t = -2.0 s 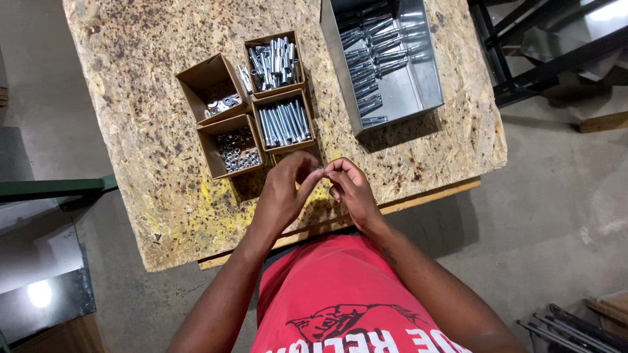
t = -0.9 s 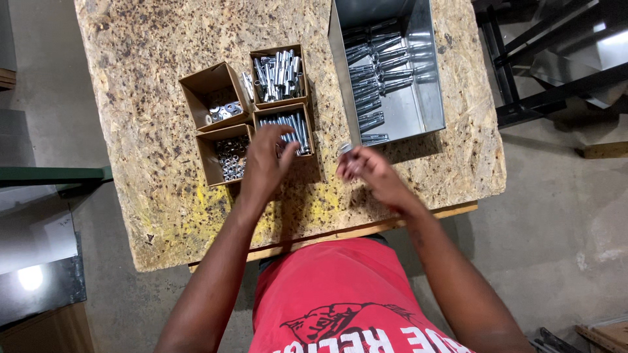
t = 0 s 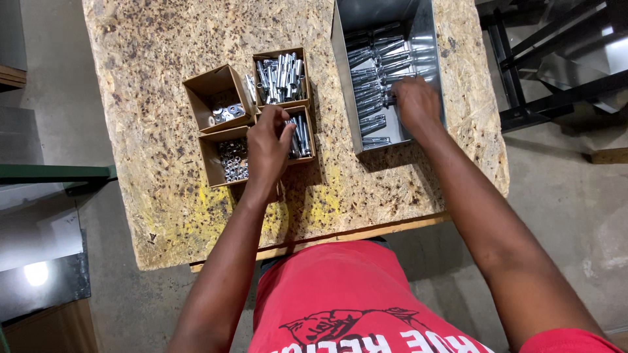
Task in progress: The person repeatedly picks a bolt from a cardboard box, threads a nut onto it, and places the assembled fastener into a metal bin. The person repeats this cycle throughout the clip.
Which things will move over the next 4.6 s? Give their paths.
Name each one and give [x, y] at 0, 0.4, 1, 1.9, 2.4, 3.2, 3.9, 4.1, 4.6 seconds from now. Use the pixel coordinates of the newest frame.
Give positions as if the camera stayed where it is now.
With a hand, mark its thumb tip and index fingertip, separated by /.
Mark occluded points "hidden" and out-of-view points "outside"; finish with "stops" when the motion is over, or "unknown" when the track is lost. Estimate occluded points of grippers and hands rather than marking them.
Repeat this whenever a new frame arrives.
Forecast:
long silver bolt: hidden [327, 128] [331, 140] [295, 166] [284, 197] [280, 206] [276, 225] [274, 228] [273, 229]
silver metal sleeve: hidden hidden [290, 80] [296, 168] [284, 197] hidden hidden hidden hidden
flat silver washer: hidden hidden hidden hidden hidden [261, 200] [276, 216] [274, 221] [273, 222]
left hand: [292, 126]/[287, 118] [317, 104]/[313, 94] [278, 84]/[286, 75] [259, 125]/[257, 109] [238, 95]/[239, 106] [259, 198]/[265, 194] [254, 160]/[255, 156] [264, 147]/[263, 151] [267, 147]/[265, 151]
right hand: [398, 95]/[398, 96] [335, 140]/[324, 137] [333, 151]/[329, 131] [301, 172]/[296, 164] [287, 204]/[285, 193] [283, 202]/[281, 198] [282, 221]/[279, 214] [279, 224]/[277, 217] [278, 226]/[276, 218]

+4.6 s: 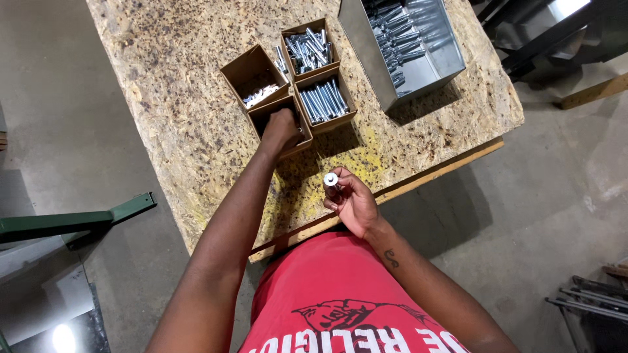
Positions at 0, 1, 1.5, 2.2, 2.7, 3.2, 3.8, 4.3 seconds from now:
long silver bolt: [333, 186] [358, 168] [386, 145] [400, 125] [418, 118] stops
flat silver washer: [331, 179] [355, 161] [371, 149] [388, 127] [400, 123] [404, 121] [410, 119] [411, 117]
small hex nut: hidden hidden [383, 138] [392, 123] [403, 119] [411, 116] [420, 111] [420, 110]
left hand: [295, 129]/[294, 133] [296, 125]/[298, 124] [379, 134]/[381, 133] [383, 122]/[391, 114] [402, 118]/[402, 112] [417, 116]/[427, 104] [417, 112]/[408, 106] [416, 108]/[398, 101]
right hand: [337, 181]/[332, 176] [362, 164]/[356, 160] [379, 147]/[376, 147] [391, 130]/[387, 129] [406, 122]/[401, 121] [410, 124]/[403, 122] [410, 128]/[400, 124] [414, 122]/[405, 120]

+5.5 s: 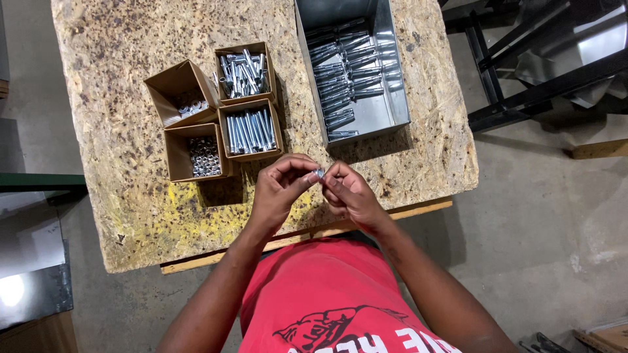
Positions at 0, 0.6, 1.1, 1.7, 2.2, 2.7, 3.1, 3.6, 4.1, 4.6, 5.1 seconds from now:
long silver bolt: [325, 177] [363, 104] [358, 107] [365, 102] stops
long silver bolt: hidden hidden hidden [289, 121] [306, 163] [298, 170] [272, 160] [251, 161] [257, 177] [258, 194] [257, 199]
silver metal sleeve: hidden hidden hidden hidden hidden [231, 69] [228, 96] [227, 138] [257, 177] [258, 194] [257, 199]
left hand: [319, 177]/[316, 167] [264, 128]/[258, 123] [268, 131]/[258, 122] [280, 117]/[278, 102] [249, 81]/[242, 69] [236, 75]/[229, 67] [210, 88]/[205, 82] [209, 127]/[208, 116] [205, 123]/[210, 117] [212, 103]/[213, 101] [208, 110]/[209, 108]
right hand: [327, 178]/[327, 181] [365, 110]/[365, 106] [367, 103]/[363, 106] [296, 136]/[290, 116] [297, 168]/[286, 162] [293, 166]/[284, 154] [273, 165]/[273, 147] [246, 165]/[249, 146] [258, 174]/[256, 167] [260, 193]/[257, 187] [260, 198]/[256, 192]

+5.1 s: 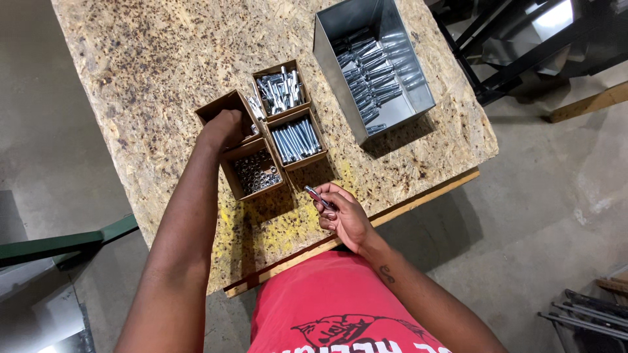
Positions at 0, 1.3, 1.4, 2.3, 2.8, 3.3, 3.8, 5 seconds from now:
long silver bolt: [319, 199] [326, 198] [328, 198] [333, 201] [327, 201] [322, 204] [297, 207] [281, 217]
flat silver washer: hidden [323, 191] [325, 191] [330, 193] [324, 192] [317, 196] [295, 203] [281, 211]
small hex nut: hidden hidden hidden hidden hidden [312, 198] [288, 204] [272, 214]
left hand: [240, 133]/[238, 132] [281, 167]/[282, 162] [262, 167]/[261, 160] [263, 171]/[266, 172] [276, 170]/[273, 166] [307, 202]/[307, 197] [286, 200]/[290, 198] [275, 218]/[280, 197]
right hand: [323, 196]/[316, 193] [331, 194]/[323, 189] [333, 195]/[325, 189] [339, 197]/[330, 192] [332, 196]/[324, 191] [327, 201]/[322, 196] [309, 203]/[304, 198] [296, 215]/[294, 210]

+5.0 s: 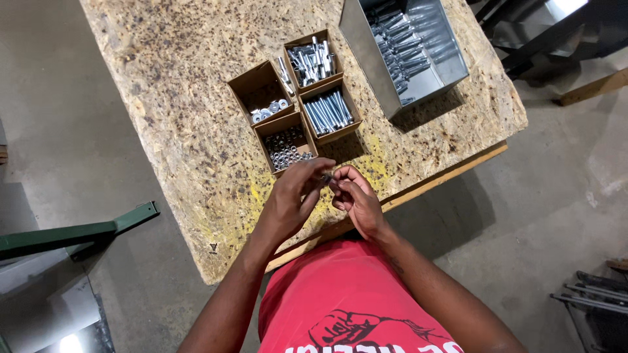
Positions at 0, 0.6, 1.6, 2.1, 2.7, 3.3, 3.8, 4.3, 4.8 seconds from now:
long silver bolt: [333, 180] [343, 181] [402, 158] [417, 79] [413, 82] [421, 75] stops
flat silver washer: [327, 177] [338, 178] [391, 160] hidden hidden hidden hidden hidden hidden
small hex nut: [324, 177] [336, 176] [387, 160] hidden hidden hidden hidden hidden hidden
left hand: [326, 182]/[330, 160] [339, 189]/[338, 173] [390, 157]/[391, 150] [369, 158]/[369, 149] [339, 159]/[342, 150] [323, 117]/[330, 115] [313, 133]/[326, 130] [304, 128]/[319, 122] [352, 114]/[352, 106]
right hand: [339, 183]/[336, 179] [349, 184]/[344, 179] [396, 156]/[390, 169] [423, 84]/[420, 79] [422, 79]/[417, 83] [392, 106]/[389, 103] [362, 136]/[358, 132] [356, 135]/[350, 133] [355, 118]/[344, 114]

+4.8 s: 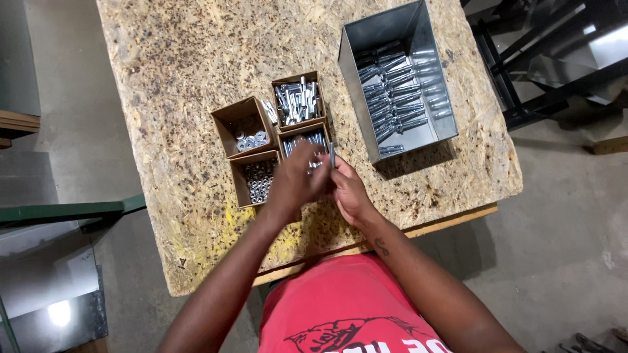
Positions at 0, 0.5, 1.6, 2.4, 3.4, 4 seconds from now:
long silver bolt: [332, 158] [338, 175] [346, 180] [336, 191] [329, 206] [321, 216]
silver metal sleeve: hidden hidden [344, 179] [337, 192] [330, 207] [322, 217]
left hand: [323, 163]/[324, 155] [279, 114]/[289, 98] [326, 183]/[328, 179] [250, 132]/[253, 124] [249, 134]/[249, 132] [276, 186]/[277, 180]
right hand: [328, 166]/[319, 158] [333, 178]/[322, 175] [335, 177]/[336, 169] [340, 187]/[337, 192] [329, 201]/[324, 205] [321, 210]/[318, 213]

